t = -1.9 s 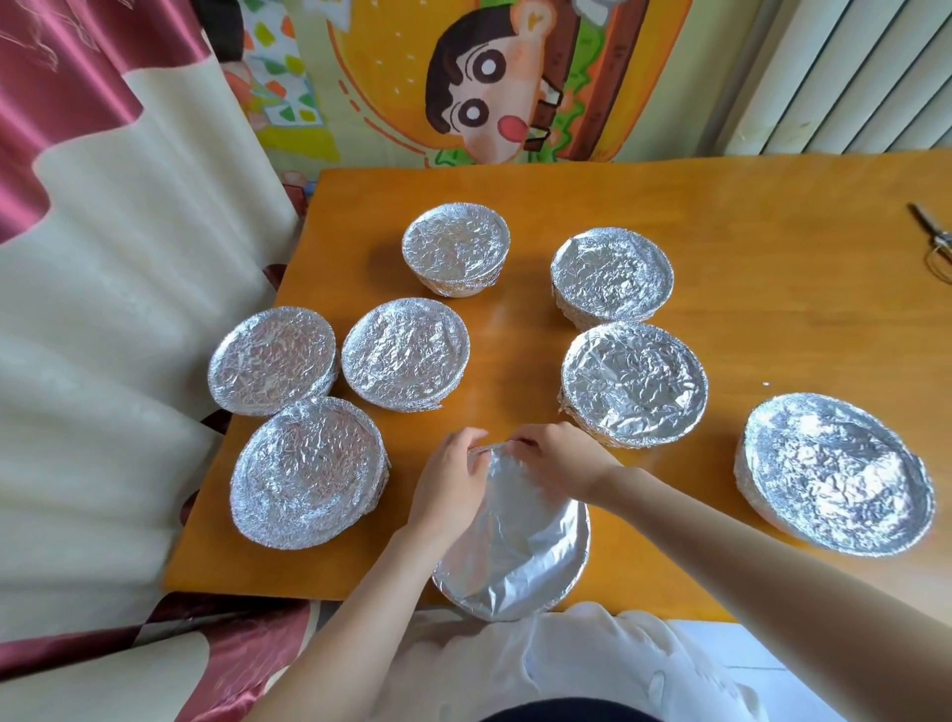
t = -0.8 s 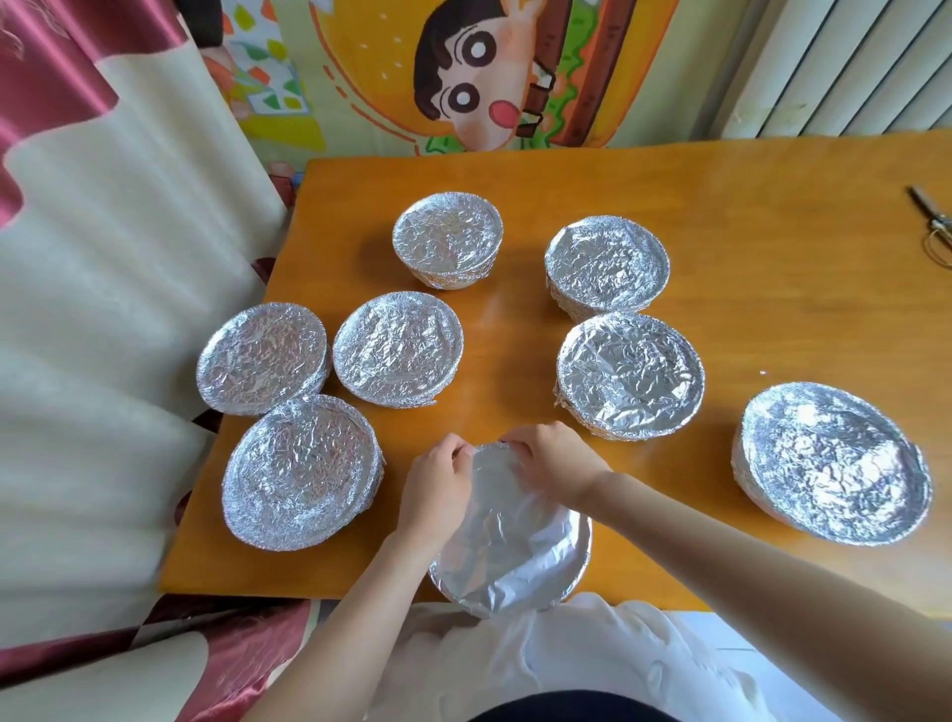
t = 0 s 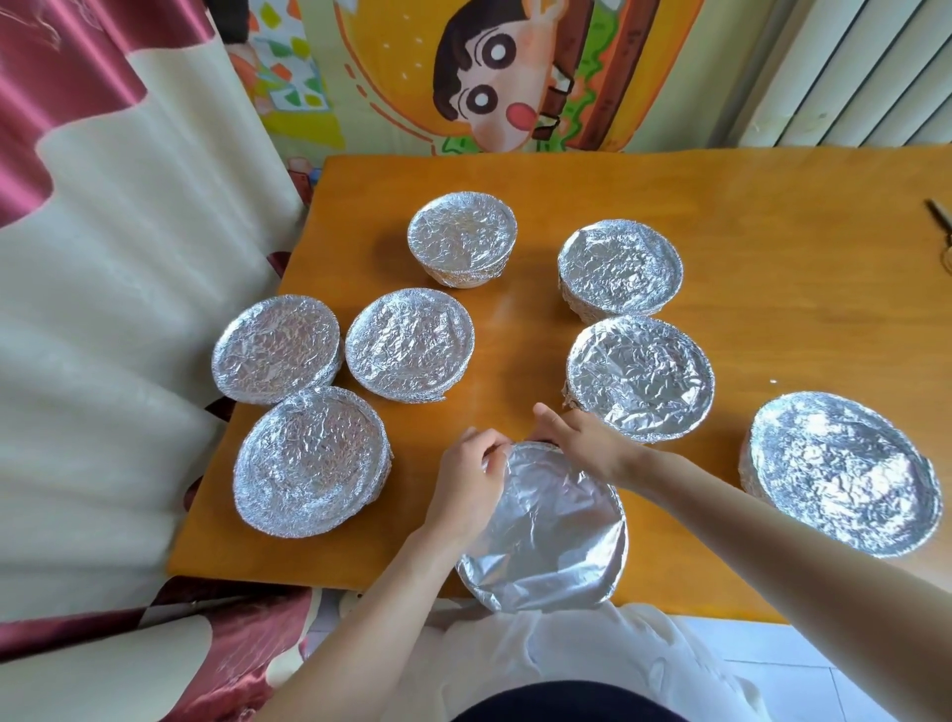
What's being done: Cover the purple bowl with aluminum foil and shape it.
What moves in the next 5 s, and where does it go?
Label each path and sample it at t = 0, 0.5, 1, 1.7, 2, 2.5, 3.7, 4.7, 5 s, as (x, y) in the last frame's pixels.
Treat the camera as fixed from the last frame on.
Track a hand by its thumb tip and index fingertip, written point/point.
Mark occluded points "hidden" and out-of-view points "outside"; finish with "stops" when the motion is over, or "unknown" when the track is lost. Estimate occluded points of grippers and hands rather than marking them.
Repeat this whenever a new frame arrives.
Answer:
bowl covered with smooth aluminum foil: (541, 529) (549, 532) (559, 528) (561, 534) (540, 529) (519, 529) (518, 532) stops
left hand: (503, 443)/(512, 450) (512, 445)/(522, 447) (528, 437)/(538, 438) (527, 447)/(535, 452) (494, 445)/(503, 449) (454, 458)/(463, 459) (480, 443)/(486, 439) (469, 452)/(482, 443) (469, 445)/(481, 439)
right hand: (530, 403)/(523, 450) (527, 399)/(519, 449) (524, 378)/(526, 456) (535, 399)/(545, 463) (529, 421)/(546, 450) (514, 436)/(500, 443) (510, 440)/(500, 444) (526, 444)/(508, 453) (496, 438)/(522, 471)

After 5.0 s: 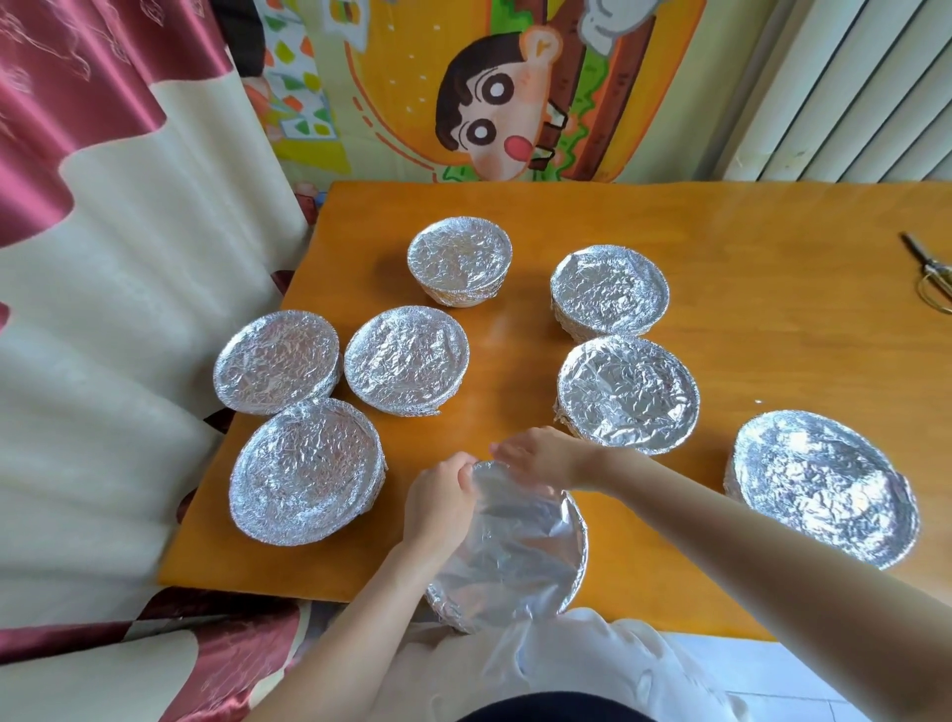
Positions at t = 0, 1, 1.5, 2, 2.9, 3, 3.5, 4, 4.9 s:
bowl covered with smooth aluminum foil: (504, 546) (512, 543) (505, 546) (512, 546) (518, 548) (513, 543) (510, 536) (519, 543) (530, 547)
left hand: (462, 457)/(474, 452) (466, 456)/(484, 449) (460, 453)/(474, 466) (472, 450)/(487, 457) (482, 457)/(492, 471) (472, 457)/(482, 463) (440, 457)/(449, 448) (474, 455)/(484, 460) (496, 465)/(507, 467)
right hand: (487, 450)/(512, 482) (510, 423)/(514, 482) (517, 430)/(543, 480) (507, 419)/(499, 464) (500, 405)/(496, 474) (512, 392)/(501, 455) (501, 419)/(495, 450) (508, 419)/(501, 458) (523, 404)/(501, 475)

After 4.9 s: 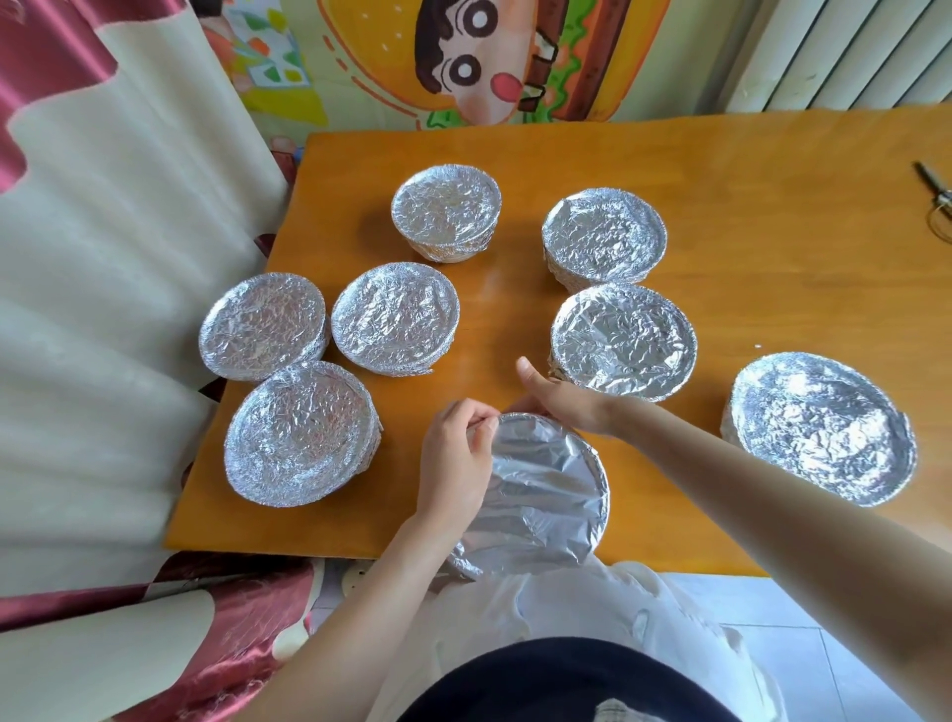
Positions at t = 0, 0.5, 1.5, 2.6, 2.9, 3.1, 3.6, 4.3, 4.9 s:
bowl covered with smooth aluminum foil: (525, 497) (500, 489) (486, 501) (501, 494) (496, 491) (499, 496) (492, 477) (501, 497) (504, 493)
left hand: (489, 419)/(499, 420) (448, 414)/(454, 415) (440, 419)/(456, 417) (467, 409)/(485, 410) (460, 407)/(479, 404) (467, 414)/(481, 416) (419, 414)/(430, 401) (445, 423)/(461, 414) (448, 416)/(470, 408)
right hand: (515, 357)/(496, 429) (517, 344)/(486, 401) (480, 385)/(475, 424) (481, 357)/(470, 427) (504, 346)/(470, 395) (491, 371)/(472, 425) (501, 358)/(484, 389) (475, 381)/(474, 419) (476, 353)/(474, 421)

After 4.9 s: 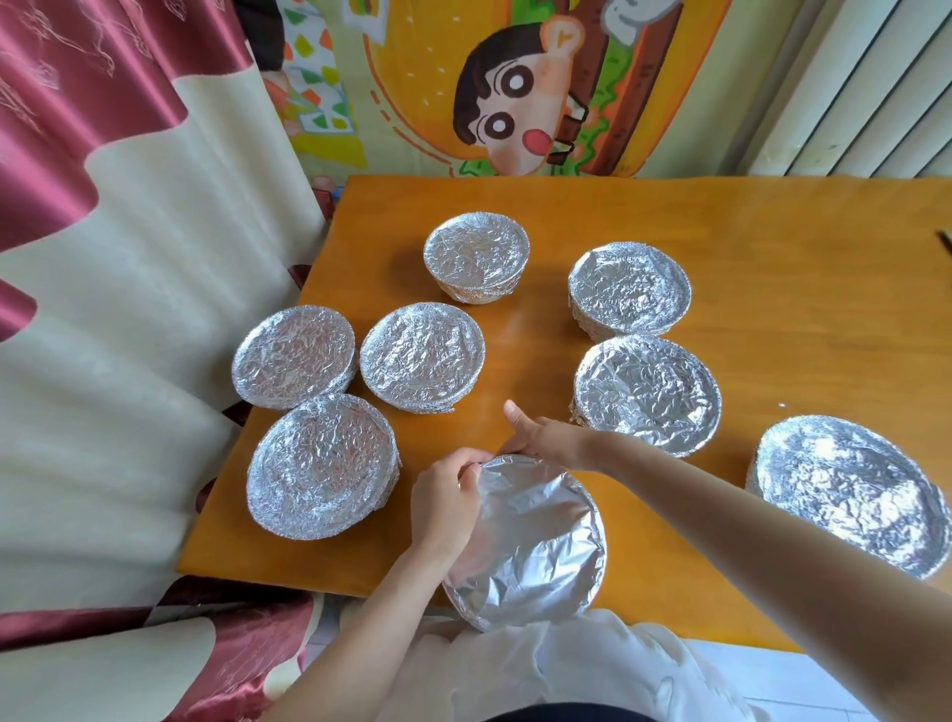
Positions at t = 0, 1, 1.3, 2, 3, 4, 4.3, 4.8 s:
bowl covered with smooth aluminum foil: (522, 542) (508, 545) (510, 547) (520, 548) (514, 545) (498, 537) (519, 533) (522, 546)
left hand: (470, 459)/(491, 452) (451, 473)/(468, 462) (454, 474)/(475, 474) (470, 461)/(489, 474) (483, 454)/(487, 478) (444, 462)/(457, 482) (432, 473)/(443, 502) (471, 470)/(462, 506)
right hand: (501, 398)/(494, 465) (532, 458)/(546, 484) (515, 450)/(512, 468) (513, 426)/(507, 466) (541, 415)/(508, 471) (563, 422)/(513, 462) (536, 416)/(517, 460) (521, 432)/(513, 473)

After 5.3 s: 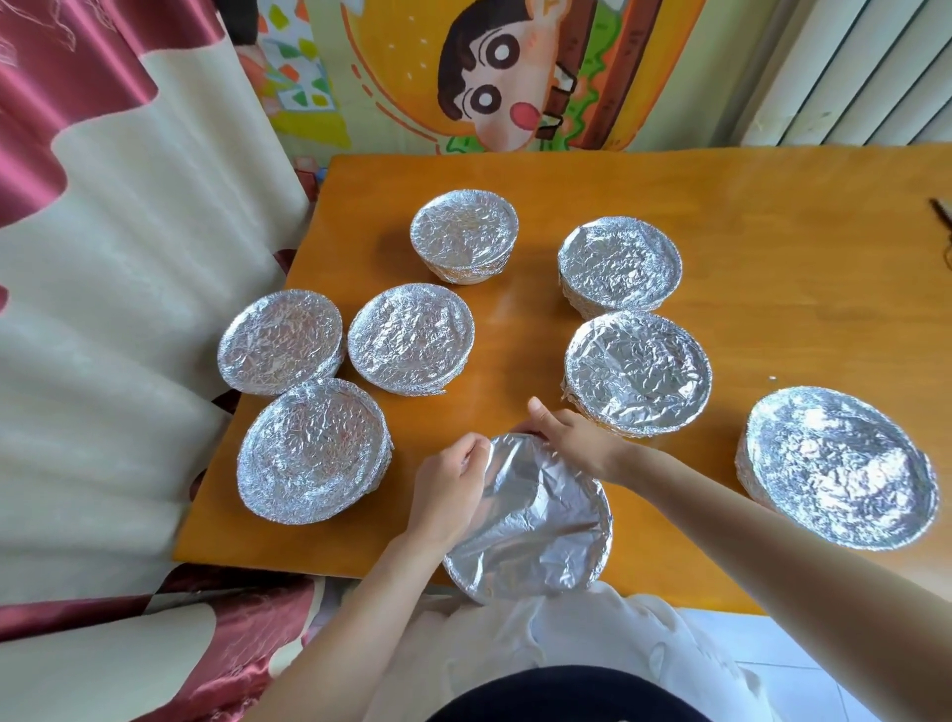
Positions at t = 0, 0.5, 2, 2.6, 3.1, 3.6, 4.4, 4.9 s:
bowl covered with smooth aluminum foil: (527, 518) (540, 517) (545, 521) (526, 516) (511, 526) (490, 513) (492, 527) (496, 529)
left hand: (485, 438)/(486, 474) (512, 439)/(515, 451) (507, 446)/(516, 454) (476, 435)/(475, 465) (469, 435)/(465, 473) (436, 444)/(441, 475) (463, 436)/(468, 450) (466, 439)/(468, 469)
right hand: (524, 397)/(506, 449) (539, 382)/(517, 439) (531, 377)/(503, 449) (547, 385)/(503, 433) (540, 398)/(500, 438) (564, 389)/(523, 417) (504, 411)/(484, 451) (522, 410)/(486, 455)

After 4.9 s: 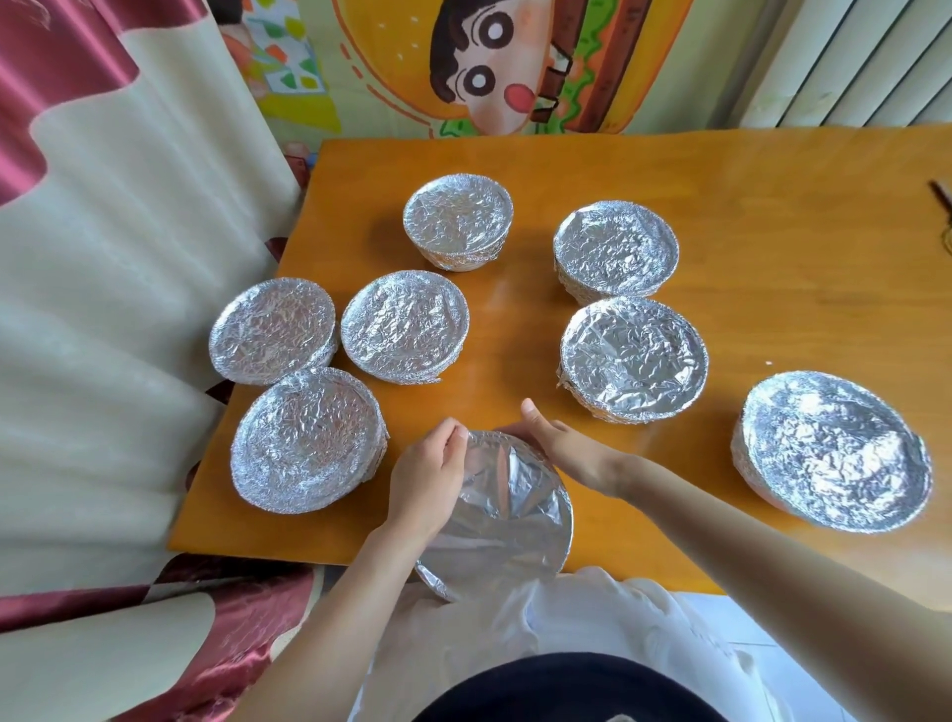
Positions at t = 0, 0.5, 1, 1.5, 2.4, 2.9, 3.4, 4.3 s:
bowl covered with smooth aluminum foil: (491, 517) (497, 519) (490, 520) (477, 507) (489, 509) (491, 513) (479, 502) (501, 464)
left hand: (460, 426)/(463, 457) (467, 428)/(471, 460) (456, 431)/(463, 458) (454, 421)/(458, 439) (467, 405)/(460, 454) (466, 407)/(457, 457) (442, 417)/(456, 418) (446, 395)/(456, 389)
right hand: (517, 397)/(481, 442) (502, 384)/(473, 449) (529, 395)/(487, 450) (547, 402)/(497, 438) (516, 374)/(474, 430) (534, 385)/(482, 447) (528, 425)/(518, 460) (548, 395)/(535, 402)

